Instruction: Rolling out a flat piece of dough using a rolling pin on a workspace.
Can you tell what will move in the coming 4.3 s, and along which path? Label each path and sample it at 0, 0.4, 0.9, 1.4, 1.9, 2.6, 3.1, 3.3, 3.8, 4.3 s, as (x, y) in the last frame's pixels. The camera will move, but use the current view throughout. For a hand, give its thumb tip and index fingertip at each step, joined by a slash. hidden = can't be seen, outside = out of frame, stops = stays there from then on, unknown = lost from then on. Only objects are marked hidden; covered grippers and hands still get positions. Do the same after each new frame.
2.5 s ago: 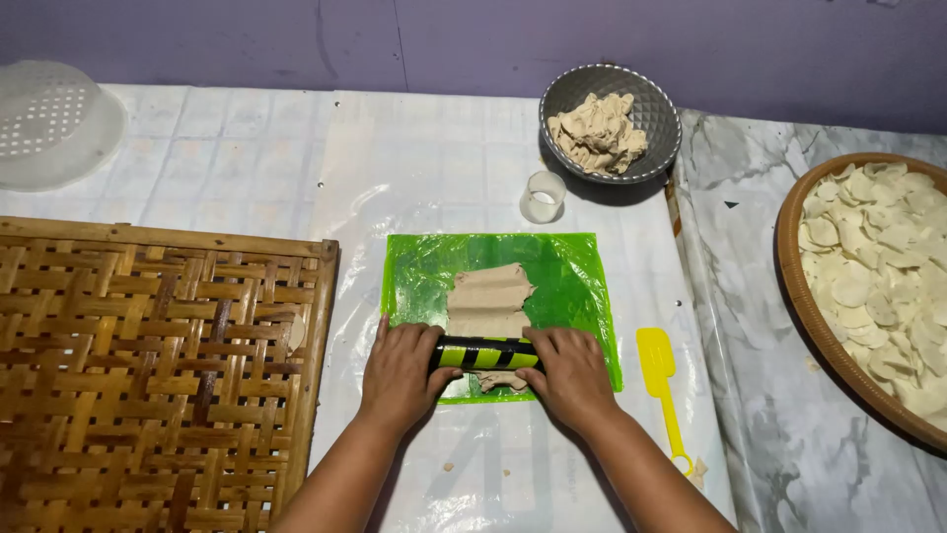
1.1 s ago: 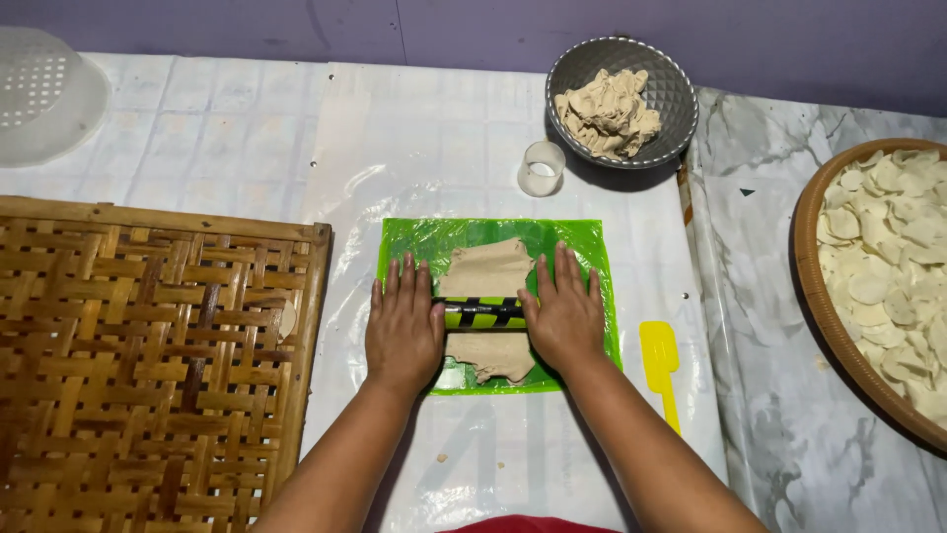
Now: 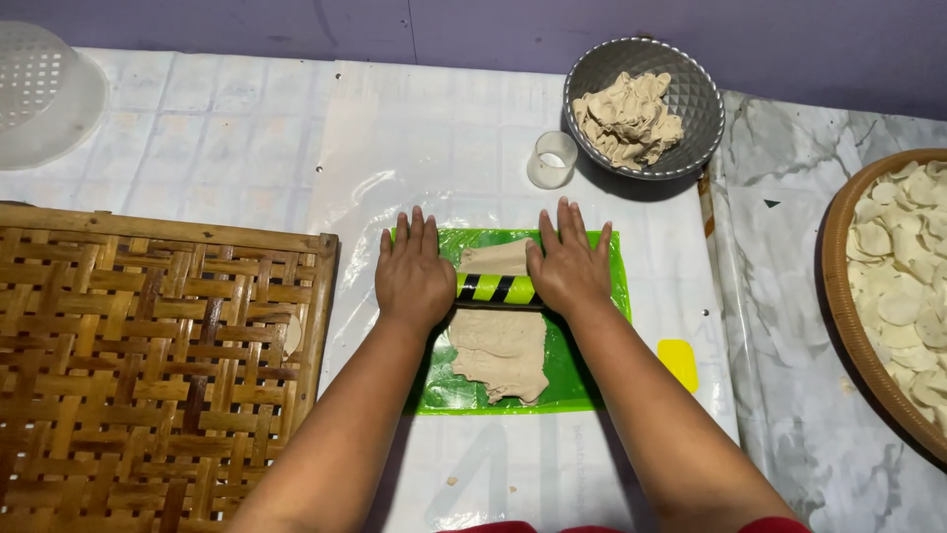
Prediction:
green and black striped rolling pin: (494, 290) (494, 318) (492, 339) (487, 379) (487, 375) (493, 400) (494, 355) (498, 326) (497, 279) (494, 288)
left hand: (438, 257)/(425, 218) (441, 299)/(419, 256) (433, 302)/(420, 254) (432, 378)/(416, 331) (436, 358)/(420, 312) (447, 367)/(426, 324) (440, 369)/(438, 330) (449, 316)/(442, 283) (447, 209)/(434, 182) (435, 241)/(425, 212)
right hand: (530, 244)/(546, 211) (527, 283)/(552, 244) (530, 297)/(543, 261) (527, 381)/(555, 330) (529, 359)/(559, 310) (536, 363)/(547, 322) (542, 382)/(547, 334) (526, 334)/(564, 288) (536, 228)/(553, 201) (530, 258)/(558, 220)

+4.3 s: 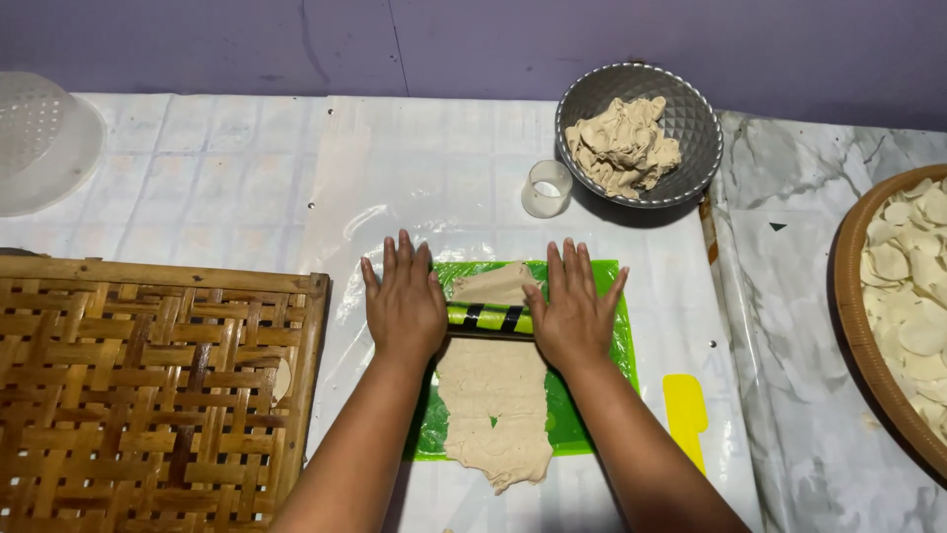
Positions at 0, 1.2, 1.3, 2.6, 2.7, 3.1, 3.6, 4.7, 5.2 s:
green and black striped rolling pin: (493, 318) (495, 324) (494, 308) (490, 310) (491, 303) (492, 270) (497, 270) (498, 407) (503, 456)
left hand: (431, 273)/(420, 243) (436, 330)/(418, 289) (439, 304)/(421, 264) (438, 305)/(418, 262) (438, 288)/(420, 248) (437, 226)/(422, 190) (437, 222)/(412, 183) (446, 396)/(429, 349) (464, 472)/(444, 427)
right hand: (528, 286)/(556, 246) (521, 344)/(546, 293) (521, 308)/(544, 264) (516, 323)/(552, 269) (517, 304)/(549, 255) (519, 230)/(536, 201) (530, 296)/(535, 256) (530, 415)/(552, 359) (554, 479)/(557, 419)

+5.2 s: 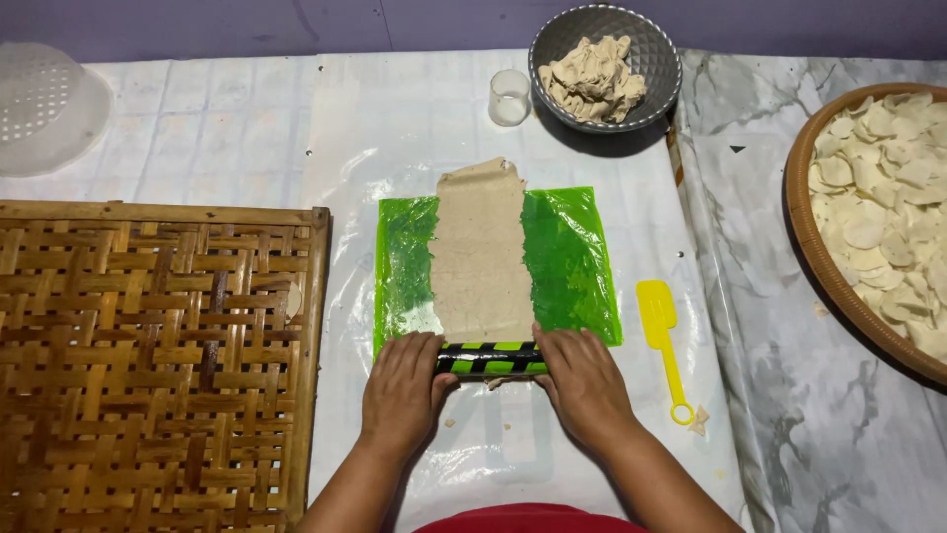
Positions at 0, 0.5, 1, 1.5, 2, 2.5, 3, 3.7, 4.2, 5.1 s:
green and black striped rolling pin: (491, 360) (491, 312) (489, 361) (491, 340) (485, 317) (474, 249) (476, 230) (476, 206) (477, 281) (477, 358)
left hand: (458, 376)/(438, 337) (444, 270)/(429, 233) (442, 372)/(426, 329) (447, 329)/(429, 290) (405, 334)/(424, 299) (425, 223)/(412, 192) (421, 184)/(408, 154) (433, 169)/(419, 152) (426, 234)/(418, 193) (439, 374)/(427, 329)
right hand: (538, 379)/(537, 324) (523, 262)/(532, 223) (524, 368)/(548, 313) (521, 325)/(540, 276) (543, 339)/(537, 303) (509, 216)/(521, 196) (504, 172)/(515, 166) (489, 206)/(508, 153) (516, 296)/(513, 258) (521, 378)/(526, 325)

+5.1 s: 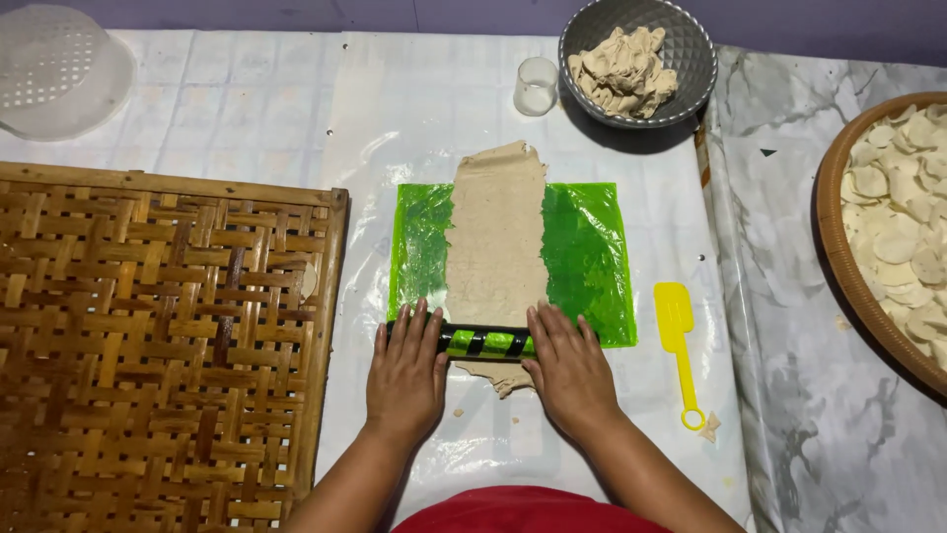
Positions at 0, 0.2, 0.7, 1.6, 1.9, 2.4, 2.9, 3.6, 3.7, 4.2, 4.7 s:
green and black striped rolling pin: (482, 342) (492, 336) (695, 220) (685, 234) stops
yellow plastic spatula: (681, 351) (681, 351) (681, 351) (555, 339) (518, 340) (625, 346) (558, 190) (557, 164) (585, 167) (638, 297) (662, 341)
creased strip of dough: hidden hidden hidden hidden hidden hidden hidden (494, 165) (494, 165) (517, 164) (511, 154)
left hand: (444, 355)/(434, 310) (461, 367)/(442, 316) (510, 401)/(514, 366) (502, 397)/(513, 368) (500, 399)/(511, 375) (487, 398)/(504, 370) (494, 405)/(512, 369) (515, 409)/(512, 367) (506, 399)/(505, 364) (488, 174)/(487, 153) (499, 169)/(499, 153)
right hand: (526, 364)/(534, 311) (550, 370)/(557, 320) (694, 275)/(739, 248) (539, 359)/(543, 350) (501, 355)/(498, 351) (598, 356)/(598, 352) (531, 197)/(532, 195) (526, 184)/(533, 179) (556, 180)/(561, 179) (624, 285)/(642, 276) (649, 339)/(669, 323)

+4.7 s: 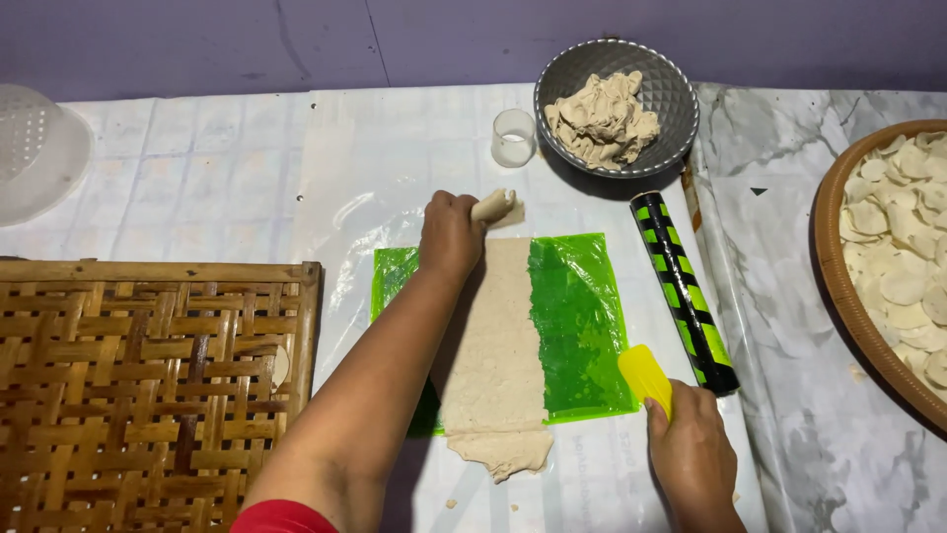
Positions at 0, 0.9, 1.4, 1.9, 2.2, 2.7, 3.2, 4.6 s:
green and black striped rolling pin: (682, 290) (682, 290) (682, 290) (681, 281) (683, 278) (498, 327) (461, 352) (460, 352)
creased strip of dough: (491, 207) (411, 299) (401, 305) stops
ragged strip of dough: (502, 452) (493, 453) (462, 404) (422, 356) (417, 372) (406, 407) stops
left hand: (480, 224)/(479, 207) (420, 307)/(398, 299) (423, 384)/(436, 362) (418, 335)/(405, 320) (457, 337)/(435, 291) (336, 323)/(312, 272) (397, 329)/(386, 291) (394, 340)/(380, 299)
right hand: (652, 403)/(671, 385) (532, 472)/(532, 431) (485, 410)/(485, 395) (663, 321)/(691, 292) (679, 328)/(721, 302) (546, 387)/(544, 330) (457, 371)/(484, 317) (470, 358)/(489, 305)

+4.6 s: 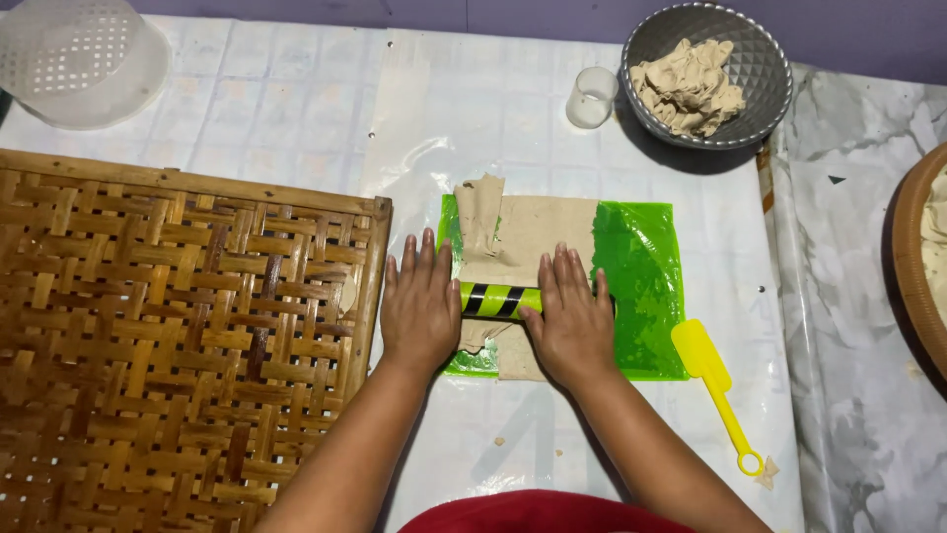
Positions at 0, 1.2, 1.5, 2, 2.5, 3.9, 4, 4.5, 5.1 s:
green and black striped rolling pin: (507, 303) (503, 391) (505, 321) (514, 254) (501, 270) (510, 258) (506, 278) (510, 229) (508, 247)
left hand: (454, 280)/(442, 240) (418, 391)/(438, 351) (423, 320)/(444, 289) (469, 206)/(457, 172) (458, 200)/(445, 190) (465, 272)/(454, 227) (464, 288)/(452, 245) (464, 178)/(454, 146) (459, 212)/(445, 174)
right hand: (524, 305)/(548, 257) (552, 413)/(556, 362) (556, 347)/(556, 305) (545, 216)/(557, 189) (519, 301)/(528, 255) (543, 285)/(539, 243) (535, 305)/(538, 257) (536, 190)/(544, 160) (535, 224)/(548, 189)

